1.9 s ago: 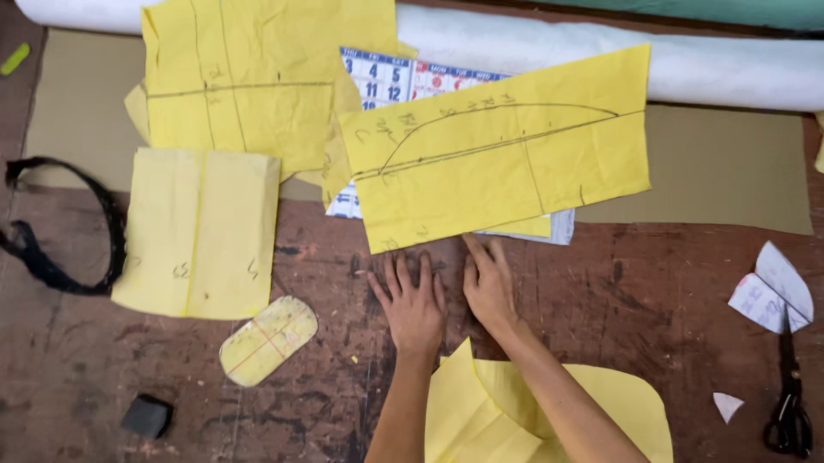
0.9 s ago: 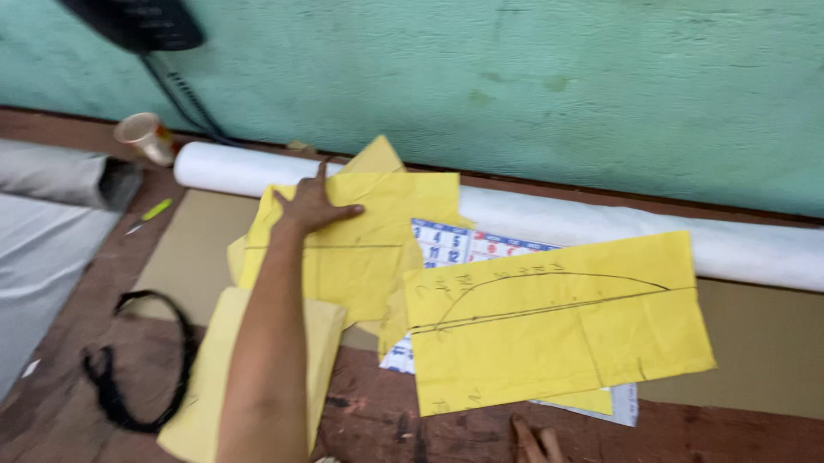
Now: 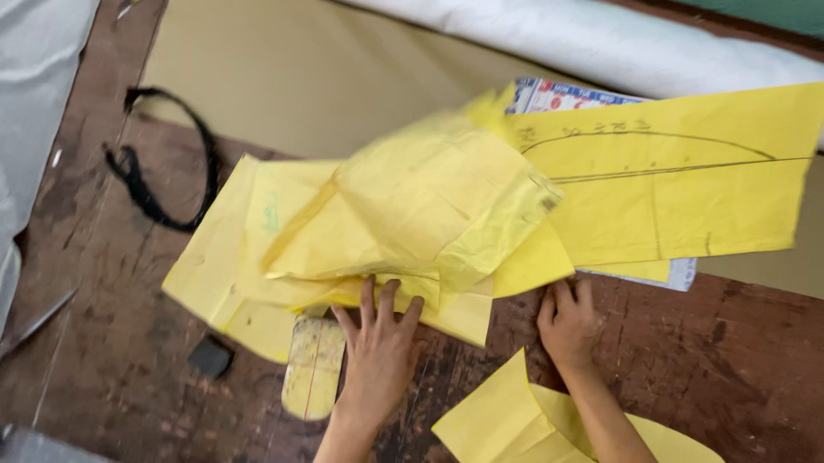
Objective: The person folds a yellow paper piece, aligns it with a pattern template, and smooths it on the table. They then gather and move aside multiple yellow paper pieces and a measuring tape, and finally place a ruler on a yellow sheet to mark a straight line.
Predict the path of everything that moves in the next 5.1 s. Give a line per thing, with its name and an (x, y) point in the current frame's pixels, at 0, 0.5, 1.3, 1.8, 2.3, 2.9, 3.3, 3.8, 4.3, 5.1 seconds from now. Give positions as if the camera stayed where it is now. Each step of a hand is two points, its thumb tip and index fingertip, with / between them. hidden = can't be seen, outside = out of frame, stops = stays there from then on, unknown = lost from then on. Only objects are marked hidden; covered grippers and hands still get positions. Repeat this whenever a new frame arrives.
stack of large yellow pattern sheets: (406, 219) (398, 244) (370, 261) (392, 232) (369, 154) (487, 151) (601, 162) stops
pale yellow square pattern marked 33: (232, 264) (232, 264) (232, 264) (232, 264) (232, 264) (232, 264) (267, 254) (486, 131) (502, 119) (502, 119)
yellow pattern with curved notch: (502, 418) (502, 418) (502, 418) (502, 418) (502, 418) (502, 418) (502, 418) (502, 418) (502, 418) outside
left hand: (417, 346)/(420, 298) (334, 344)/(339, 299) (256, 194)/(270, 178) (389, 340)/(412, 282) (351, 168)/(362, 146) (473, 248)/(458, 197) (337, 261)/(319, 232) (528, 194)/(522, 143) (527, 305)/(520, 251) outside/(571, 444)
right hand: (549, 293)/(554, 273) (550, 287)/(553, 274) (550, 289)/(552, 269) (550, 287)/(552, 274) (550, 288)/(552, 266) (552, 288)/(550, 264) (551, 289)/(552, 264) (547, 290)/(553, 264) (544, 295)/(550, 269) outside

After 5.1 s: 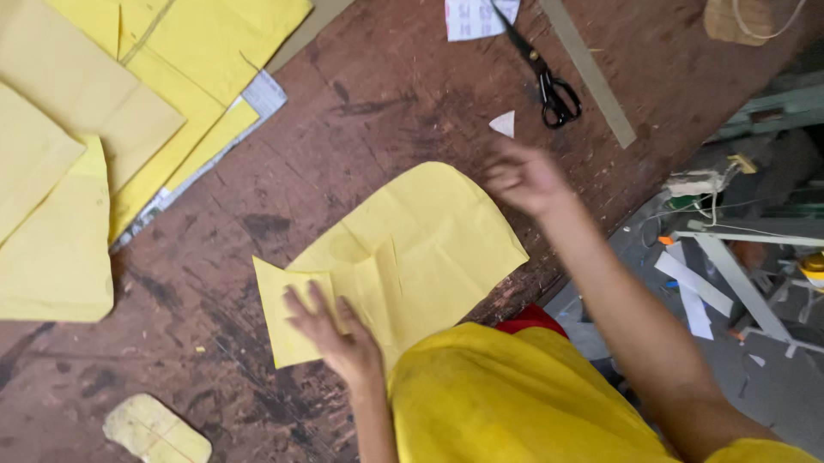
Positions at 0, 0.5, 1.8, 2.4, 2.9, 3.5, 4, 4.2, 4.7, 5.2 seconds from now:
yellow pattern with curved notch: (328, 309) (342, 252) (342, 252) (342, 252) (342, 252) (342, 252) hidden hidden hidden hidden
black tailor's scissors: (538, 67) (540, 70) (563, 15) stops
curved calendar-paper pattern: hidden outside outside outside outside (283, 36) stops
narrow numbered calendar-paper strip: hidden hidden outside outside outside outside (312, 62) outside outside outside
left hand: (343, 299)/(309, 284) (543, 163)/(536, 136) (430, 0)/outside (428, 1)/outside (421, 33)/(390, 42) (424, 11)/(389, 5) (423, 25)/(386, 13) (416, 29)/outside stops
right hand: (501, 146)/(497, 144) (552, 127)/(543, 132) outside outside outside (375, 22)/outside outside outside outside outside

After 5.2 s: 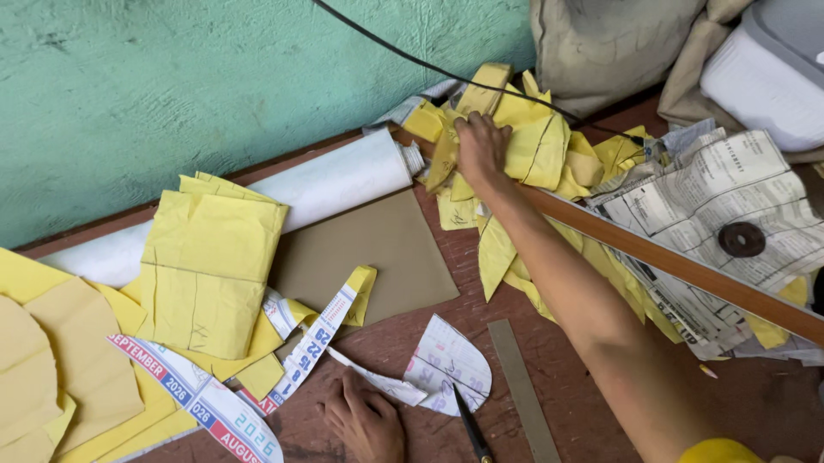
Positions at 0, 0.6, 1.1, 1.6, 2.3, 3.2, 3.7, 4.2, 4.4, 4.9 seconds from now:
bunch of long yellow paper strips: (489, 135) (306, 290) (312, 346) stops
long wooden ruler: (631, 244) (631, 244) (631, 244) (712, 275) outside outside outside outside outside (713, 379)
wide curved yellow paper piece: hidden (518, 214) (518, 214) (518, 214) (455, 389) (441, 458) (350, 218) (409, 387) (304, 300) (311, 305)
pointed yellow paper piece: hidden hidden hidden hidden hidden (510, 414) (510, 414) (492, 396) (356, 286) (346, 271)
left hand: (360, 392)/(345, 369) (375, 389)/(347, 370) (368, 391)/(356, 368) (370, 391)/(359, 367) (365, 395)/(348, 380) (440, 323)/(463, 294) (342, 279)/(335, 284) (429, 392)/(450, 354) (278, 283)/(271, 262) (375, 285)/(373, 259)
right hand: (465, 141)/(454, 123) (246, 357)/(239, 348) (585, 245)/(608, 202) (641, 274)/(657, 231) outside outside outside outside outside (714, 450)/(743, 428)

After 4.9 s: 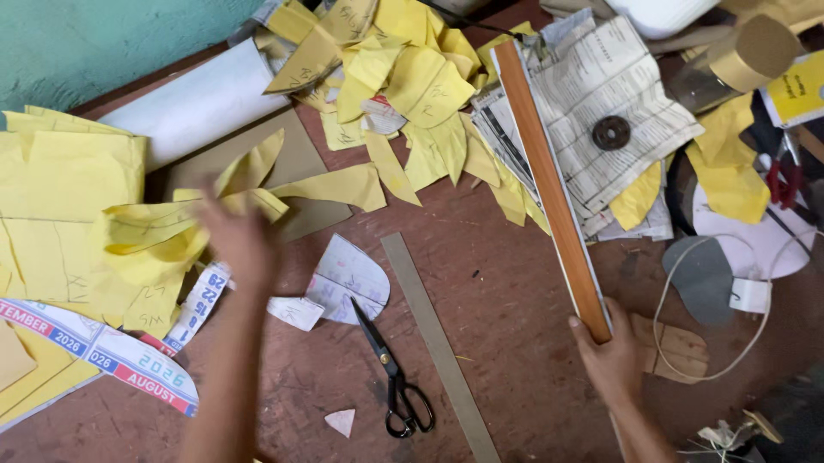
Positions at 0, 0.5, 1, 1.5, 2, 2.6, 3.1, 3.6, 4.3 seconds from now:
long wooden ruler: (573, 264) (551, 232) stops
small rounded yellow pattern pieces: (427, 87) (429, 93) (361, 186) (338, 202) stops
tan and yellow paper scraps: hidden hidden hidden (441, 83) (390, 68) (231, 168) (246, 172) stops
small folded yellow paper piece: hidden hidden (360, 82) (360, 82) (360, 82) (360, 82) (359, 80) (280, 111) (214, 173)
left hand: (257, 216)/(246, 188) (417, 106)/(398, 26) (287, 150)/(282, 140) (425, 106)/(408, 59) (347, 67)/(340, 66) (173, 179)/(153, 179) (350, 104)/(357, 95) (253, 116)/(254, 125) (145, 171)/(125, 172)
right hand: (574, 322)/(599, 302) (514, 300)/(528, 281) (499, 305)/(499, 284) (499, 305)/(499, 283) (499, 310)/(497, 286) (500, 306)/(498, 283) (499, 305)/(499, 286) (501, 300)/(500, 285) (500, 298)/(500, 284)

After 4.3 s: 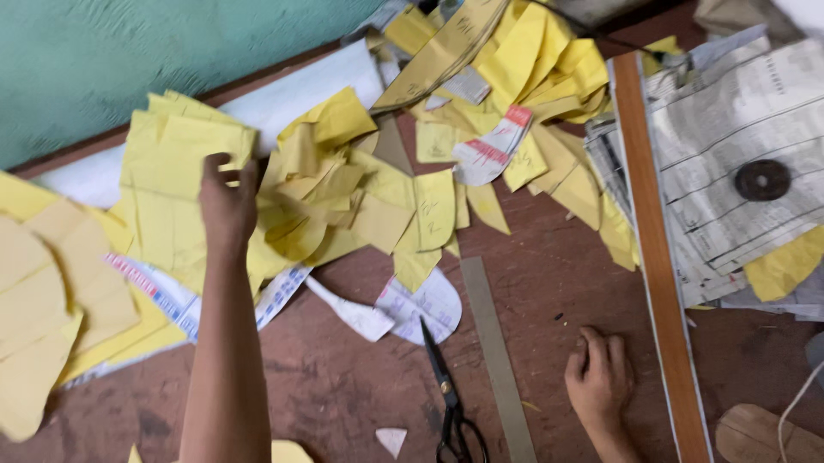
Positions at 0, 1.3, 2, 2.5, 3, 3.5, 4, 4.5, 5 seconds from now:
U-shaped yellow paper strip: hidden (405, 89) (441, 147) (421, 364) outside outside outside outside outside
left hand: (250, 160)/(233, 158) (434, 96)/(435, 80) (418, 125)/(419, 130) (397, 394)/(371, 342) outside outside outside outside outside
right hand: (582, 343)/(585, 328) (580, 350)/(584, 329) (581, 348)/(584, 325) (584, 341)/(587, 326) outside outside outside outside outside

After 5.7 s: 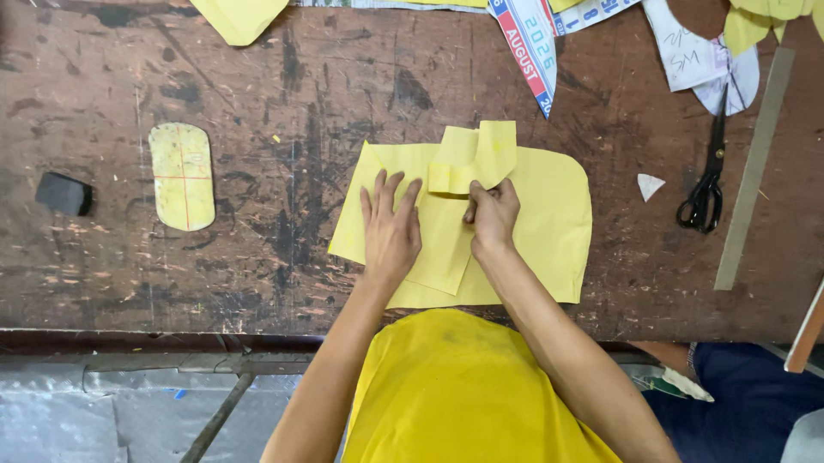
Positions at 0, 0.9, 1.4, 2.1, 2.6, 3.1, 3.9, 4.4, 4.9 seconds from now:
yellow pattern with curved notch: (406, 221) (422, 242) (411, 230) (429, 234) (435, 241) (439, 246) (446, 250) (441, 252) (437, 255)
U-shaped yellow paper strip: (474, 165) (456, 189) (441, 177) (443, 186) (446, 191) (444, 202) stops
left hand: (415, 210)/(419, 176) (402, 144)/(414, 116) (439, 230)/(446, 195) (432, 242)/(440, 200) (439, 248)/(446, 207) (454, 262)/(454, 218) (450, 265)/(447, 215) (403, 260)/(392, 206) (399, 263)/(391, 203)
right hand: (474, 184)/(480, 186) (491, 208)/(502, 208) (461, 249)/(480, 211) (477, 248)/(490, 212) (467, 234)/(485, 193) (484, 241)/(499, 201) stops

